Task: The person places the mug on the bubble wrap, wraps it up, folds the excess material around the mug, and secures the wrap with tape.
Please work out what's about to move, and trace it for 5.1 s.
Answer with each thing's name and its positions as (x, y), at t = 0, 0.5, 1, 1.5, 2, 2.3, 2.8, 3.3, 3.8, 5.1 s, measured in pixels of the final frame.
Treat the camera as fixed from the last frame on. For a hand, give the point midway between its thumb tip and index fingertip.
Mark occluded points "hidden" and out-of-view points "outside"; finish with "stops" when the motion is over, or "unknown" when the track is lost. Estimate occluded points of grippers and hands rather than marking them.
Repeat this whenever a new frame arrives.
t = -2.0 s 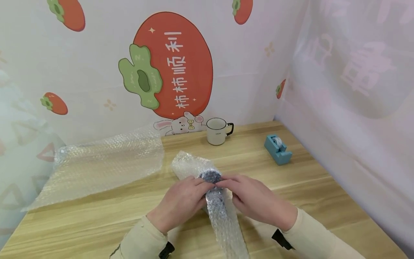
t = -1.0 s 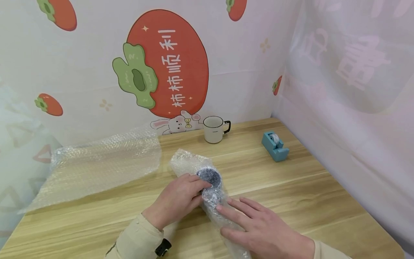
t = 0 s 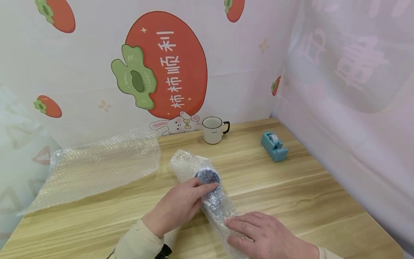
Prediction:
bubble wrap sheet: (213, 200) (215, 200) (216, 199) (210, 189) (209, 188) (208, 187) (207, 185) (206, 185) (204, 181) (207, 184)
left hand: (208, 195) (212, 195) (210, 196) (209, 197) (199, 197) (204, 200) (199, 196) (201, 185) (211, 199) (194, 203)
right hand: (229, 255) (228, 256) (231, 237) (226, 197) (213, 184) (210, 182) (210, 178) (209, 180) (210, 179) (215, 170)

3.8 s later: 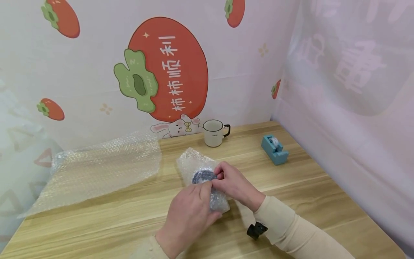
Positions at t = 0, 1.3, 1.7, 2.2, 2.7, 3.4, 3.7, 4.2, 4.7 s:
blue patterned mug: (205, 183) (203, 190) (202, 195) stops
bubble wrap sheet: (205, 183) (208, 186) (210, 193) stops
left hand: (212, 201) (195, 205) (188, 209) stops
right hand: (211, 181) (215, 172) (213, 183) (211, 193) (229, 196) (221, 173) (221, 169) (214, 172) (218, 174)

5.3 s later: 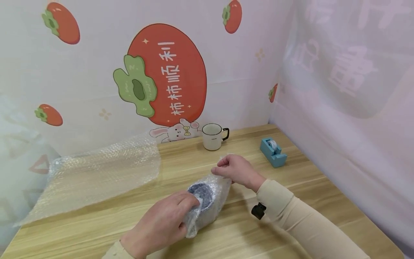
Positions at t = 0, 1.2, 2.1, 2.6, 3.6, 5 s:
bubble wrap sheet: (210, 197) (208, 194) (208, 192) (209, 193) (202, 201) (200, 201)
left hand: (186, 214) (192, 210) (191, 210) (191, 209) (192, 207) (193, 200)
right hand: (212, 169) (207, 164) (209, 181) (209, 178) (198, 181) (196, 199)

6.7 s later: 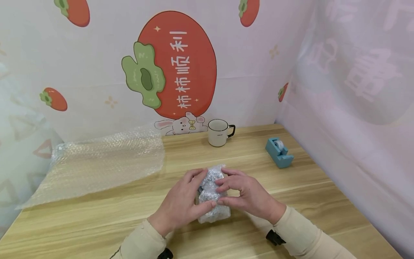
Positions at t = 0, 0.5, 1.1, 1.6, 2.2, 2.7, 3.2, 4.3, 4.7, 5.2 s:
right hand: (215, 200) (216, 200) (216, 194) (213, 197) (278, 148) (286, 153) (282, 153) (281, 150) (286, 150) (287, 152)

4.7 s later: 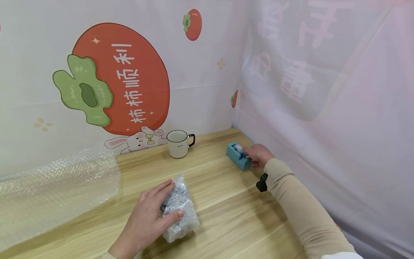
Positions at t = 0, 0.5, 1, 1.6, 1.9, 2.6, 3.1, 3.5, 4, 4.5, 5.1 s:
piece of clear tape: hidden hidden hidden hidden hidden (250, 158) (250, 159) (250, 160) (251, 161) (251, 158) (224, 165)
right hand: (243, 151) (244, 153) (247, 156) (248, 154) (249, 155) (252, 160) (253, 164) (251, 166) (254, 167) (251, 160) (225, 168)

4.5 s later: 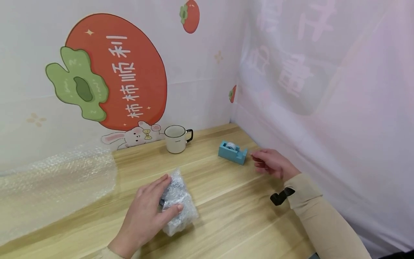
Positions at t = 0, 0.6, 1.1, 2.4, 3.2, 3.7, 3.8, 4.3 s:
blue patterned mug: (175, 201) (174, 202) (171, 202) (166, 204) stops
bubble wrap sheet: (179, 203) (177, 203) (174, 203) (168, 204) stops
piece of clear tape: (250, 154) (222, 160) (180, 177) (167, 192) (171, 193) (172, 196) stops
right hand: (249, 156) (223, 164) (181, 179) (168, 197) (173, 191) (174, 195) (174, 195) (173, 198)

